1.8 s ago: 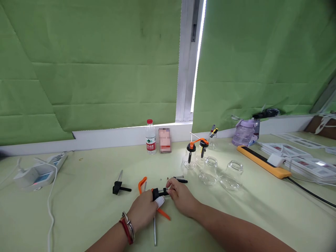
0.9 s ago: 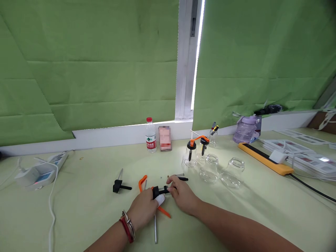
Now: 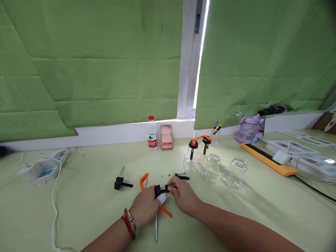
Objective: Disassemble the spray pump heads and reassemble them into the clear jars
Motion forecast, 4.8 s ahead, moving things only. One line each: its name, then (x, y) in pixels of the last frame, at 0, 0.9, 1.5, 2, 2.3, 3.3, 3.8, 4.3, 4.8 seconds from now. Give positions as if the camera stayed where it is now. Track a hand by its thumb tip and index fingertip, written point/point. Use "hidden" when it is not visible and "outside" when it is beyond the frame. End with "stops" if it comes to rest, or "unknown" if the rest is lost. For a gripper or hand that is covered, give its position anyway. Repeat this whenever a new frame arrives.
black pump head with metal nozzle: (158, 191) (158, 191) (158, 190) (158, 190) (158, 190) (161, 194) (165, 197) (165, 198) (170, 210)
black pump tube with spring: (167, 189) (168, 188) (168, 188) (168, 188) (168, 188) (180, 183) (181, 180) (185, 184) (180, 184)
orange trigger lever: (165, 210) (165, 210) (165, 209) (165, 209) (165, 209) (166, 216) (167, 221) (168, 223) (168, 238)
thin metal piston rod: hidden hidden hidden hidden hidden (169, 193) (172, 194) (173, 194) (181, 208)
left hand: (163, 194)/(159, 200) (163, 193)/(159, 201) (163, 194)/(158, 200) (163, 193)/(158, 200) (163, 194)/(158, 201) (166, 200)/(159, 204) (169, 204)/(161, 204) (168, 207)/(160, 207) (171, 222)/(164, 219)
right hand: (172, 188)/(169, 188) (172, 188)/(170, 186) (172, 187)/(169, 186) (172, 187)/(170, 186) (172, 187)/(170, 187) (183, 181)/(184, 183) (185, 174)/(187, 178) (187, 189)/(187, 185) (181, 189)/(177, 178)

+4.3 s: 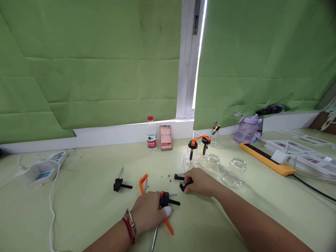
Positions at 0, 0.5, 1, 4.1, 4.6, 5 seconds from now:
black pump head with metal nozzle: (165, 200) (170, 211) (172, 214) (175, 223) (174, 221) (173, 214)
orange trigger lever: (168, 225) (168, 240) (168, 243) outside (168, 251) (166, 245)
thin metal piston rod: (173, 195) (181, 209) (183, 213) (187, 224) (186, 222) (185, 218)
left hand: (168, 208)/(160, 209) (171, 223)/(164, 220) (173, 230)/(165, 225) (177, 244)/(166, 232) (176, 243)/(165, 232) (172, 230)/(164, 222)
right hand: (187, 190)/(187, 186) (181, 190)/(177, 179) (177, 190)/(170, 177) unknown

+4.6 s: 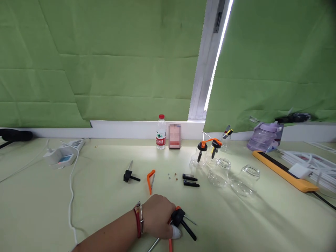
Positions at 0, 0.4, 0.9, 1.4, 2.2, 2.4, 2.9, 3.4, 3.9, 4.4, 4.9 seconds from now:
black pump head with metal nozzle: (178, 217) (178, 211) (178, 209) (179, 212) (178, 216) (178, 212) (188, 199) (194, 190) (193, 193) (192, 195) (192, 196)
orange trigger lever: (171, 244) (168, 239) (170, 239) (164, 241) (160, 245) (160, 242) (171, 218) (148, 181) (150, 173) (152, 175) (155, 179)
thin metal piston rod: (191, 220) (190, 217) (173, 198) (169, 192) (162, 183) stops
left hand: (179, 238)/(169, 226) (175, 225)/(168, 216) (173, 220)/(171, 214) (174, 222)/(172, 213) (172, 225)/(171, 215) (171, 222)/(170, 213) (178, 205)/(170, 204) (145, 172)/(145, 178) (147, 179)/(147, 180) (148, 177)/(148, 178) (151, 176)/(151, 178)

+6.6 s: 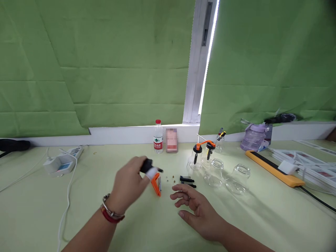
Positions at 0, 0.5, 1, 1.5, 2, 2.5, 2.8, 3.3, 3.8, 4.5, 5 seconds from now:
black pump head with metal nozzle: (146, 166) (118, 177) (118, 184) (117, 185) (113, 182) stops
spray pump head with orange trigger: (197, 148) (197, 148) (197, 148) (197, 148) (185, 157) (163, 200) (160, 205) (157, 203) stops
clear jar: (195, 163) (195, 163) (195, 163) (194, 163) (191, 177) (175, 237) (166, 240) (157, 239) (157, 238) stops
small brass nozzle tip: hidden hidden hidden hidden hidden (179, 179) (184, 190) stops
left hand: (153, 170)/(148, 161) (116, 170)/(118, 166) (117, 177)/(119, 174) (119, 175)/(120, 172) (160, 180)/(156, 164) (170, 190)/(168, 187) (166, 199)/(167, 196) (164, 198)/(164, 196) stops
right hand: (181, 212)/(176, 189) (197, 181)/(194, 170) (201, 169)/(203, 157) (190, 156)/(200, 148) (184, 172)/(188, 159) (184, 184)/(184, 202) (183, 183)/(186, 198) (179, 190)/(182, 196) (179, 187)/(181, 195) (181, 189)/(182, 191) (182, 191)/(182, 191)

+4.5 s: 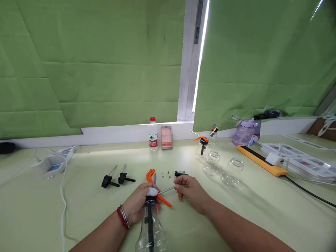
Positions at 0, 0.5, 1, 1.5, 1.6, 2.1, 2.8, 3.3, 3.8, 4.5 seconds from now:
spray pump head with orange trigger: (151, 198) (151, 198) (151, 199) (150, 202) (150, 201) (147, 193) (155, 198) (155, 200) (153, 197) (153, 200)
clear jar: (151, 230) (151, 230) (151, 230) (151, 232) (151, 231) (164, 212) (174, 204) stops
small brass nozzle tip: (175, 186) (176, 186) hidden hidden hidden (170, 178) stops
left hand: (159, 193)/(159, 190) (158, 193)/(159, 190) (158, 195)/(158, 192) (159, 195)/(159, 193) (159, 196)/(159, 193) (152, 182)/(150, 182) (159, 183)/(157, 195) (156, 183)/(156, 191) (158, 188)/(155, 195) (157, 183)/(156, 195)
right hand: (175, 184)/(176, 186) (177, 186)/(177, 186) (177, 175)/(173, 178) (173, 180)/(170, 185) (173, 179)/(169, 183) (181, 181)/(177, 191) (181, 215)/(176, 192) (185, 193)/(176, 190) (186, 198)/(179, 184) (186, 225)/(179, 196)

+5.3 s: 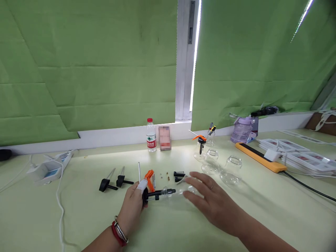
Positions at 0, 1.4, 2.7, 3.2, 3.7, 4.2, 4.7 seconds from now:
spray pump head with orange trigger: (145, 195) (146, 195) (157, 200) (155, 193) stops
clear jar: (181, 194) hidden (208, 168) stops
left hand: (147, 179)/(146, 194) (146, 181)/(147, 192) (163, 205)/(155, 210) (160, 196)/(153, 204) stops

